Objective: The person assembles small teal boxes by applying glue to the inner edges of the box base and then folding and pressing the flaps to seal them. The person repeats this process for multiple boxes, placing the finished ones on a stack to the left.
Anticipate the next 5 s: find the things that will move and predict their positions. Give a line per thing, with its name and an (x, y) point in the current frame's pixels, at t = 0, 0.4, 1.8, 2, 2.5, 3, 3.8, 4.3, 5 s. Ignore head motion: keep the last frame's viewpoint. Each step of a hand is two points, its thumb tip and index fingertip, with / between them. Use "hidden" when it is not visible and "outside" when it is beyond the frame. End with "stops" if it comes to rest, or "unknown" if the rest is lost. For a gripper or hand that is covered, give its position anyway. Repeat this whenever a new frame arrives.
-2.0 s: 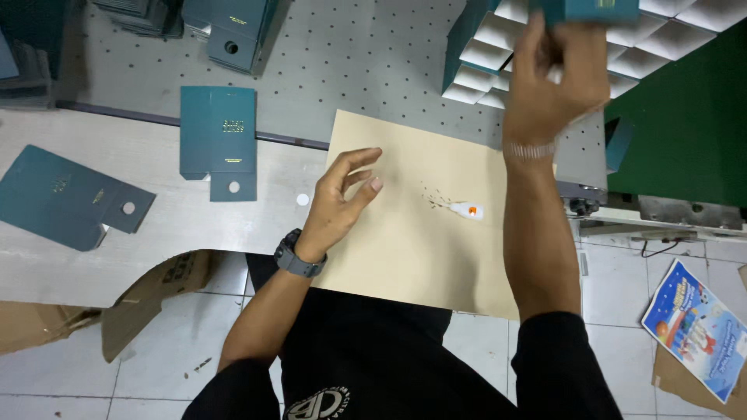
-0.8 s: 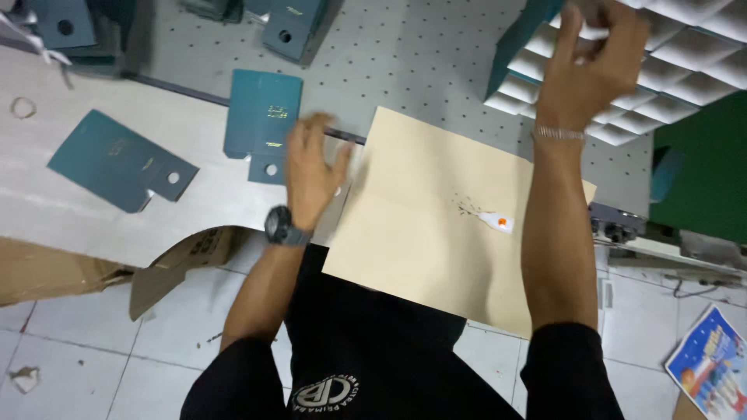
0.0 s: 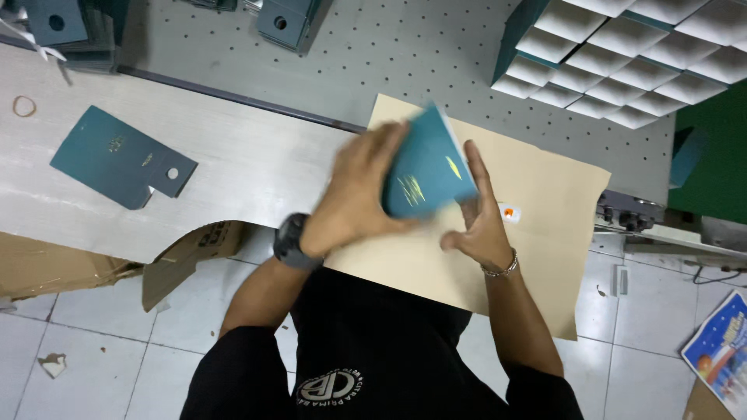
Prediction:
teal cardboard box: (427, 166) (473, 230) (442, 186) (437, 193) (429, 195) (431, 195) (425, 196) (435, 198) (435, 198)
small white glue bottle: (508, 213) (508, 213) (508, 213) (508, 213) (508, 213) (508, 213) (508, 213) (508, 213) (539, 228)
left hand: (416, 223)/(403, 120) (458, 272)/(472, 190) (443, 221)/(419, 180) (432, 229)/(423, 191) (433, 218)/(424, 199) (417, 216)/(421, 210) (415, 216)/(419, 212) (414, 214)/(419, 213) (409, 213)/(412, 213)
right hand: (441, 248)/(475, 146) (461, 253)/(499, 189) (455, 218)/(470, 192) (434, 228)/(444, 210) (440, 218)/(437, 211) (437, 216)/(434, 203) (437, 221)/(441, 218) (509, 208)/(518, 190) (527, 235)/(543, 224)

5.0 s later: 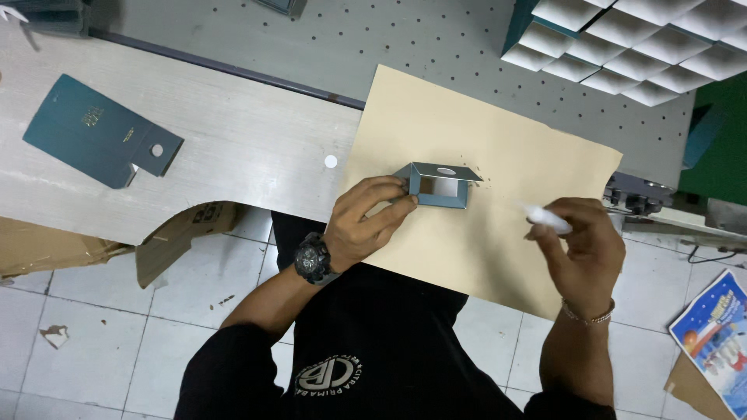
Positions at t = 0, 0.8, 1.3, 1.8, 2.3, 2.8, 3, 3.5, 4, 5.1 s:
small white glue bottle: (549, 219) (480, 202) (483, 199) (496, 215) (494, 216) (503, 218) (523, 215) (527, 209) (531, 207) (507, 203)
right hand: (534, 224)/(552, 213) (476, 199)/(475, 192) (477, 195)/(476, 190) (489, 211)/(491, 205) (490, 208)/(489, 205) (496, 215)/(504, 209) (516, 211)/(524, 205) (522, 204)/(528, 200) (523, 205)/(531, 198) (496, 203)/(506, 195)

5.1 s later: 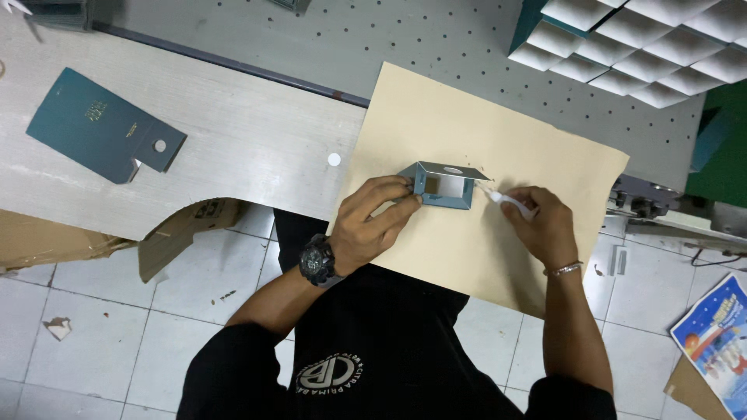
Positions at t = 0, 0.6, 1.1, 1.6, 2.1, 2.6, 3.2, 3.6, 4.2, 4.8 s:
teal cardboard box: (444, 186) (440, 186) (431, 184) (429, 184) (426, 183) (426, 183) (430, 183) (429, 184) (430, 186) (434, 191)
left hand: (414, 199)/(425, 200) (418, 199)/(426, 199) (420, 199)/(425, 200) (422, 203)/(418, 190) (422, 201)/(429, 200) (423, 202)/(430, 203) (426, 207)/(432, 203) (425, 211)/(436, 207) (426, 209)/(438, 205) (428, 203)/(439, 207)
right hand: (502, 205)/(512, 196) (483, 193)/(462, 178) (459, 199)/(452, 191) (457, 199)/(450, 193) (457, 199)/(448, 191) (455, 203)/(458, 200) (448, 209)/(456, 201) (443, 206)/(453, 201) (444, 208)/(455, 201) (453, 207)/(464, 196)

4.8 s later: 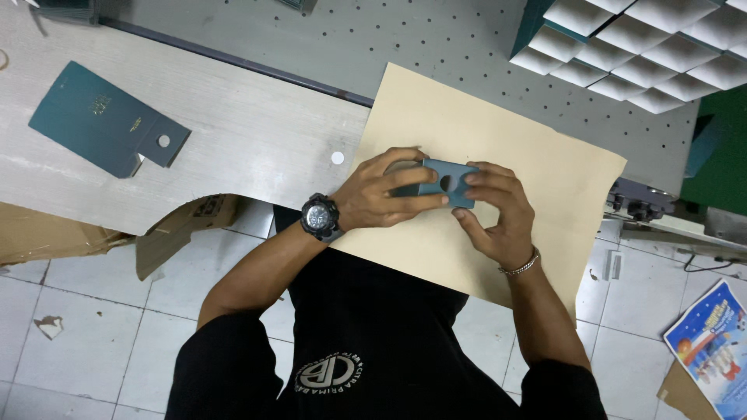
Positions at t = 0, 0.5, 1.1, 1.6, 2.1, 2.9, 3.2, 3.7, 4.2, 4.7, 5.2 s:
teal cardboard box: (444, 183) (436, 174) (436, 151) (509, 2) (504, 6) (506, 43) stops
teal cardboard box: (105, 119) (105, 119) (105, 119) (105, 119) (105, 119) (259, 107) (380, 212) (406, 206) (457, 180) (464, 185) (463, 191)
left hand: (432, 201)/(443, 204) (413, 191)/(415, 176) (407, 138)/(382, 107) (382, 146)/(372, 111) (197, 88)/(100, 85) (252, 144)/(214, 95) (366, 221)/(380, 173) (283, 143)/(374, 138) outside/(457, 401) outside (450, 221)/(454, 182)
right hand: (455, 205)/(467, 194) (466, 208)/(506, 168) (446, 208)/(446, 207) (493, 39)/(499, 46) (499, 51)/(495, 61) (382, 197)/(403, 137) (392, 249)/(365, 201) (390, 258)/(448, 149) (457, 191)/(487, 177) (443, 205)/(502, 171) (442, 217)/(480, 211)

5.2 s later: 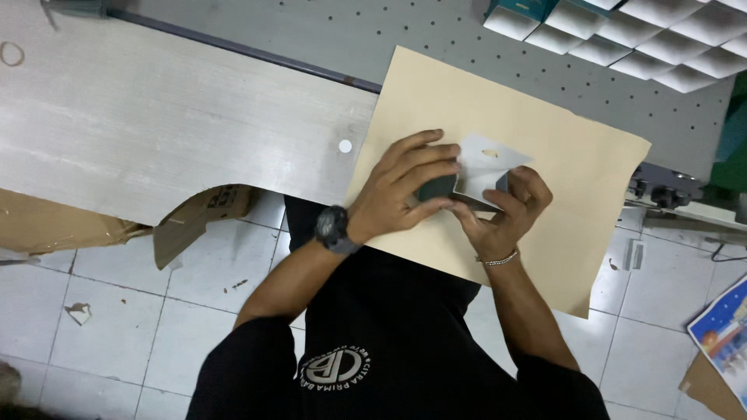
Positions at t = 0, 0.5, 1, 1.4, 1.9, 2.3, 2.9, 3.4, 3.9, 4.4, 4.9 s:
teal cardboard box: (473, 175) (475, 182) (476, 186) (474, 187) (474, 187) (488, 188) (482, 189) (470, 190) stops
small white glue bottle: (530, 190) (530, 190) (530, 190) (530, 190) (530, 190) (530, 190) (565, 205) (525, 218) (517, 222) (522, 209) (539, 220)
left hand: (459, 206)/(463, 165) (459, 207)/(463, 193) (450, 208)/(455, 203) (447, 205)/(453, 203) (448, 202)/(455, 203) (450, 201)/(458, 202) (444, 200)/(454, 203) stops
right hand: (451, 203)/(491, 196) (469, 213)/(481, 207) (476, 215)/(495, 188) (475, 214)/(502, 195) (504, 208)/(489, 184) (562, 168)/(562, 148) (557, 213)/(581, 202) (510, 215)/(524, 206) (513, 214)/(513, 209) (513, 202)/(517, 195) (525, 218)/(537, 211)

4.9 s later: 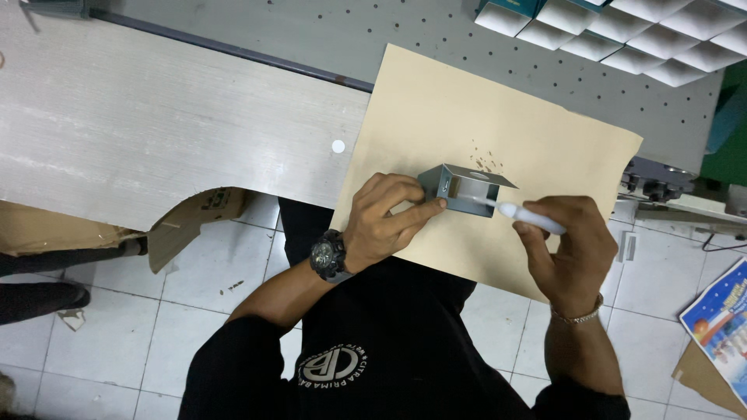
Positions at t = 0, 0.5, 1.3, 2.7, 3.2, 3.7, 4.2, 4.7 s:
small white glue bottle: (532, 218) (524, 228) (530, 231) (583, 216) (533, 186) hidden hidden hidden
right hand: (519, 216)/(530, 209) (514, 225)/(525, 217) (522, 226)/(530, 220) (569, 213)/(584, 208) (519, 181)/(531, 169) (497, 192)/(479, 177) (478, 208)/(467, 188) (476, 204)/(468, 195)

